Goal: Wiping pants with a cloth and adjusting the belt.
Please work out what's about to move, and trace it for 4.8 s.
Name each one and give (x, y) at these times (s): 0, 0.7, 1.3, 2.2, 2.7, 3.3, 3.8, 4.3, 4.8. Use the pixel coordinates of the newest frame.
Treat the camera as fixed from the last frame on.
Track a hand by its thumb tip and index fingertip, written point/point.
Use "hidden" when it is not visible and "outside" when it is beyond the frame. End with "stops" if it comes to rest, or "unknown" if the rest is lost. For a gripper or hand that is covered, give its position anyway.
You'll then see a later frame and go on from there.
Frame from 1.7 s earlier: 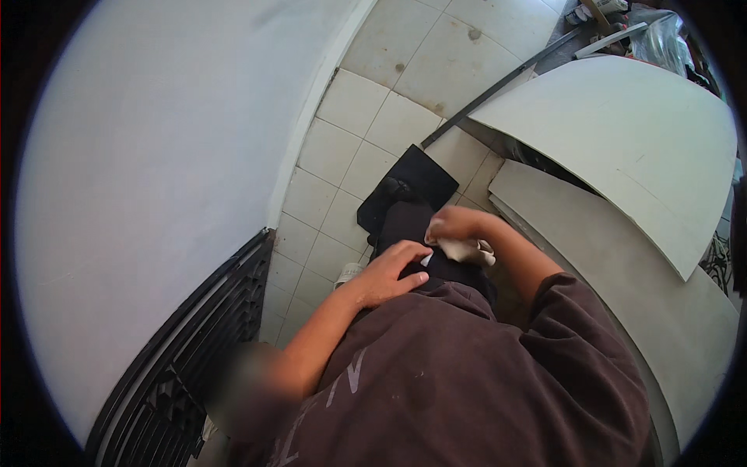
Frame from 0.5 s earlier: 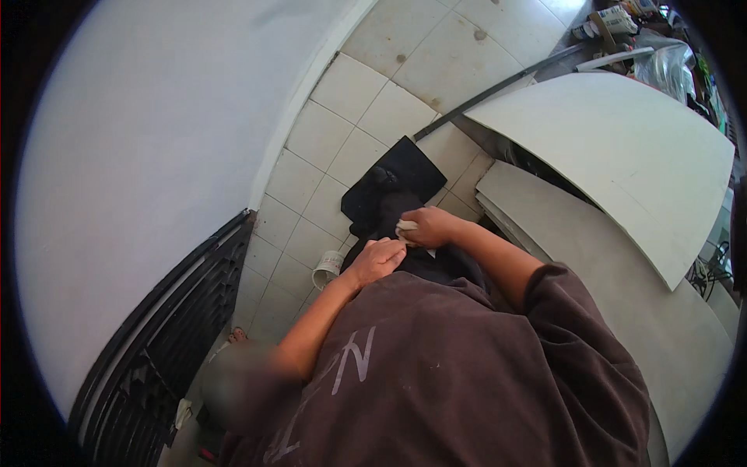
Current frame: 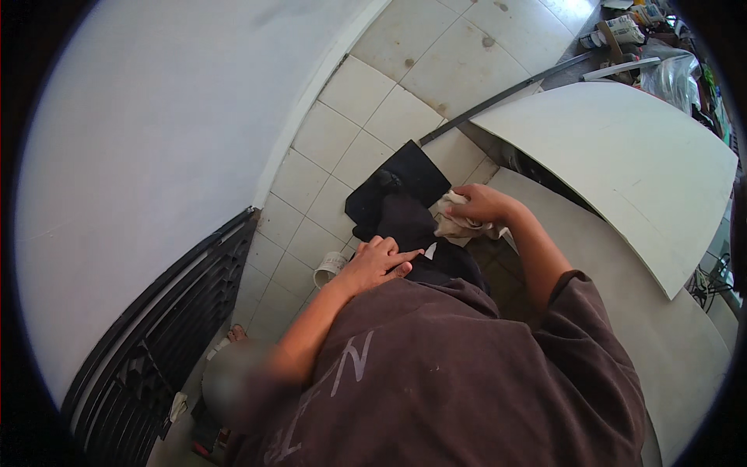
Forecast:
off-white wiping cloth: (459, 222) (460, 171) (398, 175) (508, 238) (412, 258) (446, 233) (446, 247) (438, 256) (428, 264)
left hand: (412, 270)/(413, 257) (418, 238)/(413, 227) (400, 188)/(392, 172) (442, 277)/(438, 252) (401, 318)/(405, 300) (401, 322)/(405, 304) (388, 325)/(393, 311) (381, 318)/(388, 304) (392, 310)/(394, 295)
right hand: (451, 212)/(455, 203) (468, 177)/(476, 172) (426, 234)/(412, 177) (529, 214)/(516, 209) (404, 259)/(407, 262) (407, 245)/(412, 244) (410, 246)/(415, 248) (396, 253)/(400, 252) (419, 246)/(424, 247)

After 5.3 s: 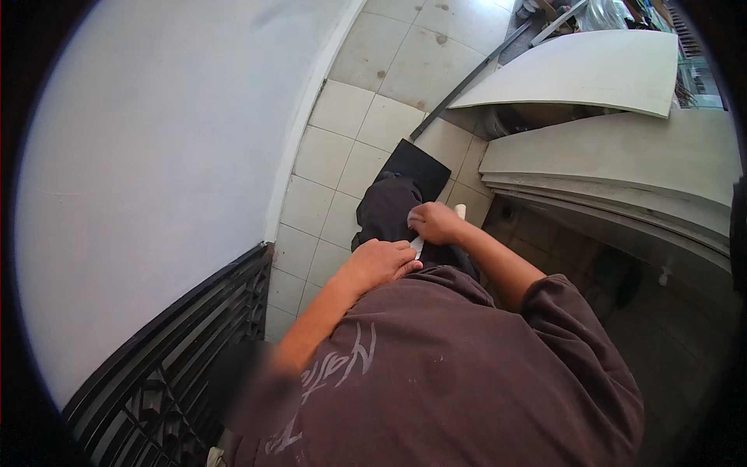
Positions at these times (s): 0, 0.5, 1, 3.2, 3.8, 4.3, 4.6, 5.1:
off-white wiping cloth: (459, 212) (416, 223) (430, 189) (432, 189) (432, 168) (424, 143) (412, 137) (419, 172)
left hand: (421, 266)/(404, 261) (421, 267)/(406, 262) (422, 262)/(411, 257) (414, 244)/(411, 229) (425, 220)/(428, 212) (429, 192)/(440, 196) (426, 191)/(438, 192) (430, 195)/(443, 190)
right hand: (411, 224)/(412, 224) (415, 231)/(415, 235) (409, 229)/(412, 229) (417, 228)/(423, 222) (437, 189)/(448, 173) (416, 186)/(426, 176) (412, 178)/(428, 177) (404, 174)/(416, 172)

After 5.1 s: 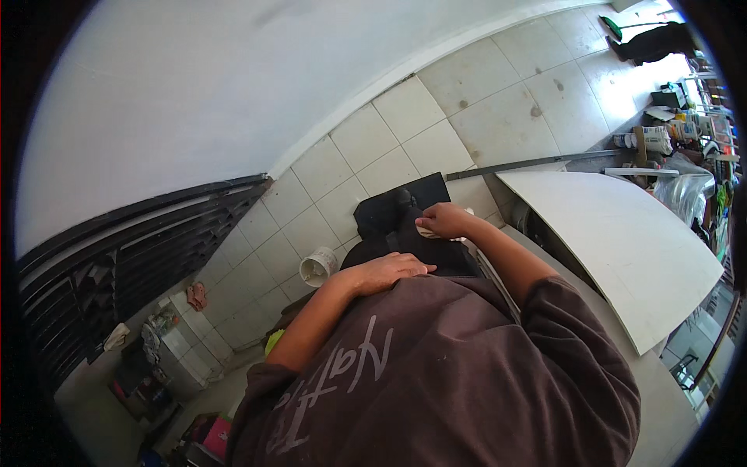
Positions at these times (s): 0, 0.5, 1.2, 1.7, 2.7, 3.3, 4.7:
off-white wiping cloth: (430, 231) (462, 223) (445, 204) (477, 220) (468, 242) (418, 265) hidden
left hand: (421, 276)/(435, 271) (427, 277)/(438, 277) (437, 285)/(447, 284) (437, 278)/(442, 283) (406, 287)/(408, 293) (381, 278)/(375, 274) (292, 280)/(294, 284)
right hand: (417, 226)/(428, 227) (435, 259)/(436, 256) (432, 243)/(435, 239) (435, 247)/(441, 242) (457, 248)/(460, 249) (415, 268)/(422, 265) (410, 272)/(412, 270)

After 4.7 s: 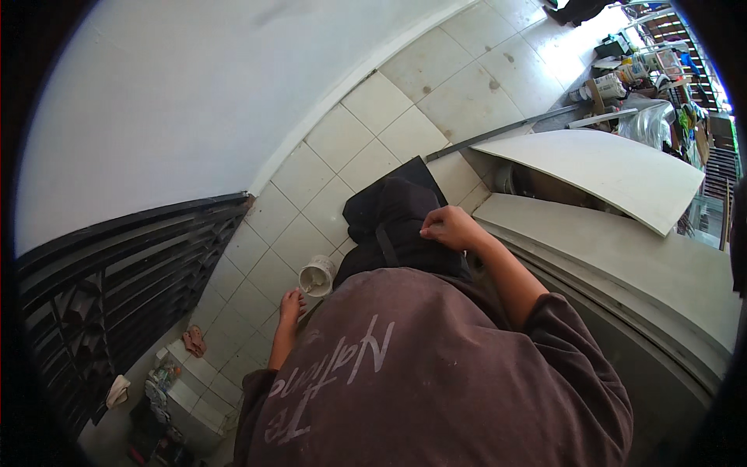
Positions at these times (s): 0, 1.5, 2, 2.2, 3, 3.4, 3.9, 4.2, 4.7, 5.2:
off-white wiping cloth: hidden (456, 233) (467, 222) (469, 204) (455, 160) (478, 193) (452, 232) (412, 231) (405, 209) (382, 220)
left hand: (297, 288)/(300, 293) (296, 307)/(299, 312) (299, 264)/(302, 269) (322, 210)/(326, 213) (413, 158)/(400, 148) (455, 228)/(455, 216) (433, 237)/(411, 239) (412, 244)/(393, 248) (372, 274)/(359, 277) (376, 285)/(361, 287)
right hand: (428, 231)/(428, 231) (408, 224)/(410, 221) (452, 207)/(455, 204) (431, 157)/(433, 152) (455, 132)/(451, 142) (478, 168)/(473, 175) (451, 219)/(443, 226) (412, 222)/(412, 232) (409, 197)/(406, 209) (385, 215)/(389, 223)

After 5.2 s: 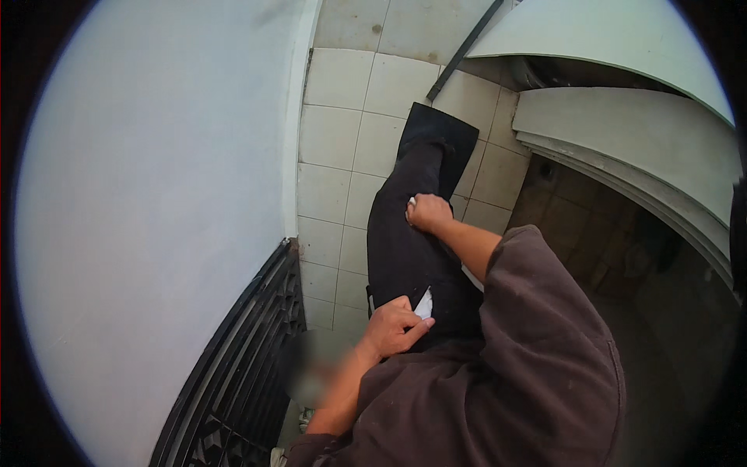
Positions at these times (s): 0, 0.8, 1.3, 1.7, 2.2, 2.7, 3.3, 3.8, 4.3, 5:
off-white wiping cloth: (412, 208) (435, 215) (437, 177) (450, 190) (448, 165) (453, 168) (491, 188) (520, 207) (475, 168) (454, 162)
left hand: (430, 322)/(417, 328) (416, 199)/(412, 214) (424, 188)/(432, 205) (433, 193)/(443, 208) (445, 186)/(453, 202) (454, 187)/(457, 203) (467, 196)/(466, 201) (460, 200)/(465, 219) (451, 219)/(456, 234) (445, 189)/(460, 202)
right hand: (411, 202)/(422, 205) (428, 209)/(440, 209) (434, 170)/(443, 169) (442, 185)/(453, 179) (443, 158)/(453, 155) (447, 160)/(458, 157) (480, 192)/(486, 187) (509, 211)/(517, 214) (464, 165)/(472, 167) (443, 158)/(451, 150)

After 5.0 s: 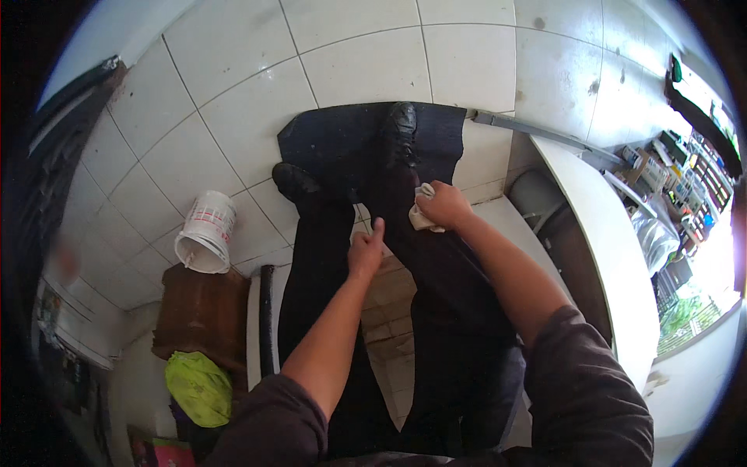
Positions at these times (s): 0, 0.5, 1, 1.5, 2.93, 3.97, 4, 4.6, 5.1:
off-white wiping cloth: (424, 209) (379, 178) (392, 169) (433, 141) (378, 195) (374, 195) (372, 203) (389, 237) (459, 249)
left hand: (382, 221)/(376, 243) (368, 225)/(358, 225) (375, 244)/(367, 244) (374, 246)/(355, 234) (366, 188)/(369, 189) (359, 185)/(361, 192) (363, 187)/(364, 194) (342, 189)/(336, 191) (422, 287)/(385, 262)
right hand: (423, 195)/(433, 192) (379, 167)/(391, 164) (390, 162)/(399, 154) (429, 135)/(440, 127) (382, 193)/(393, 191) (371, 191)/(384, 186) (368, 210)/(379, 205) (388, 251)/(403, 221) (459, 250)/(455, 243)

